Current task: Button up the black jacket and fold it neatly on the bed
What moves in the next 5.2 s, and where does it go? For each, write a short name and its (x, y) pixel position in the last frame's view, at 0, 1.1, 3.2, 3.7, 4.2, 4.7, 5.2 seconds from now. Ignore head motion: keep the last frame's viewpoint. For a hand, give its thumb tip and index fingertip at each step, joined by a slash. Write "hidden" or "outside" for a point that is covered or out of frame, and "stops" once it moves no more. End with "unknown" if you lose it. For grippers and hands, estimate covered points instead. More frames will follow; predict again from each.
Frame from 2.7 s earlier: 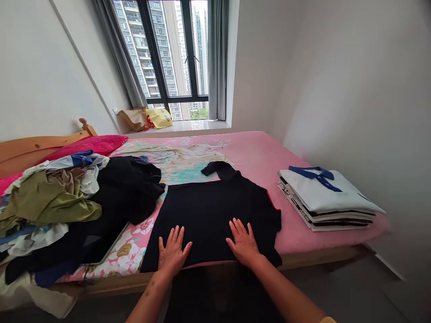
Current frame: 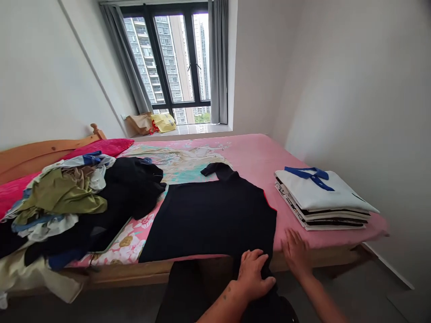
black jacket with red collar trim: (212, 217) (209, 220) (212, 219) (215, 214) (214, 203) (215, 209) (210, 210)
left hand: (274, 287)/(270, 258) outside/(262, 292) unknown
right hand: (282, 243)/(283, 231) (278, 263)/(264, 264) (285, 263)/(272, 241) (281, 239)/(265, 223) (269, 222)/(266, 219) (261, 221)/(265, 219) (258, 219)/(261, 217)

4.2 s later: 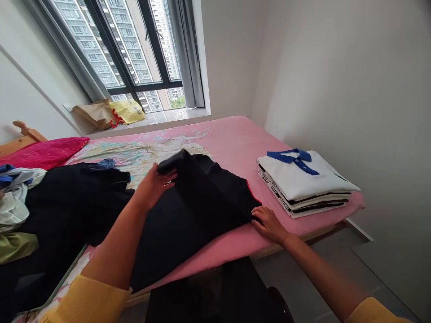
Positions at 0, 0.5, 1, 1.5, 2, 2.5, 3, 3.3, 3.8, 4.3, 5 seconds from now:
black jacket with red collar trim: (189, 215) (194, 217) (188, 220) (189, 214) (189, 214) (188, 215) (190, 213) (190, 211) (196, 206) (193, 210) (193, 209)
left hand: (157, 177)/(167, 188) (120, 297)/(122, 269) (98, 308)/(113, 280) (120, 259)/(122, 261) (118, 257)/(121, 258) (143, 259)/(143, 240) (155, 254)/(153, 240) (179, 214)/(177, 217) (195, 175)/(196, 176) (194, 188)/(192, 188) (191, 192)/(191, 191)
right hand: (255, 222)/(252, 219) (247, 221)/(251, 217) (244, 219)/(247, 214) (243, 215)/(247, 213) (244, 215)/(249, 213) (246, 215)/(251, 213) (246, 217)/(250, 213) (251, 213)/(250, 210) (253, 216)/(251, 210) (254, 216)/(252, 209) (260, 215)/(254, 209)

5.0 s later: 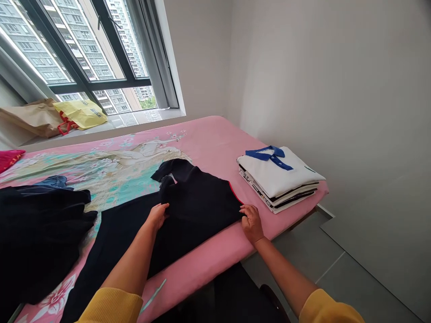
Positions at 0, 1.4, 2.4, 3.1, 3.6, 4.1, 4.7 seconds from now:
left hand: (171, 204)/(170, 202) (198, 310)/(193, 272) (102, 288)/(111, 278) (144, 267)/(135, 269) (122, 274)/(118, 267) (132, 259)/(132, 258) (184, 184)/(185, 185)

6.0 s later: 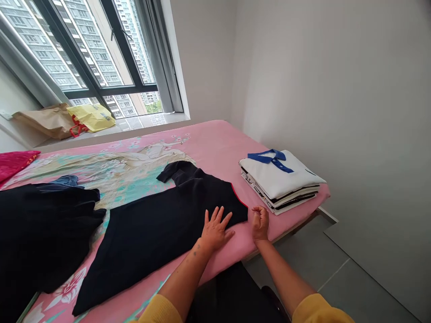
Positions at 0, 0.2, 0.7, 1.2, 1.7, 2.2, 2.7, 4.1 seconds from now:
left hand: (236, 234)/(233, 214) (232, 219)/(232, 208) (242, 227)/(241, 211) (147, 252)/(153, 245) (146, 256)/(139, 261) (139, 293)/(144, 267) (136, 266)/(138, 255) (127, 240)/(121, 242)
right hand: (257, 214)/(254, 209) (257, 213)/(253, 209) (256, 214)/(252, 211) (222, 227)/(216, 222) (220, 230)/(216, 221) (195, 247)/(190, 234) (196, 245)/(193, 228) (197, 244)/(195, 232)

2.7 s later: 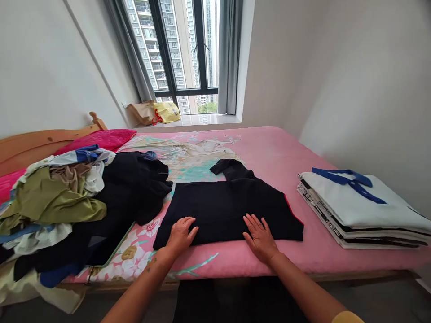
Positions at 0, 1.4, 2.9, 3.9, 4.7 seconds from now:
left hand: (198, 227)/(198, 220) (208, 203)/(203, 203) (171, 227)/(170, 223) (200, 230)/(192, 217) (202, 232)/(196, 218)
right hand: (245, 233)/(243, 217) (246, 233)/(243, 222) (245, 233)/(248, 230) (245, 233)/(247, 228) (278, 239)/(280, 226)

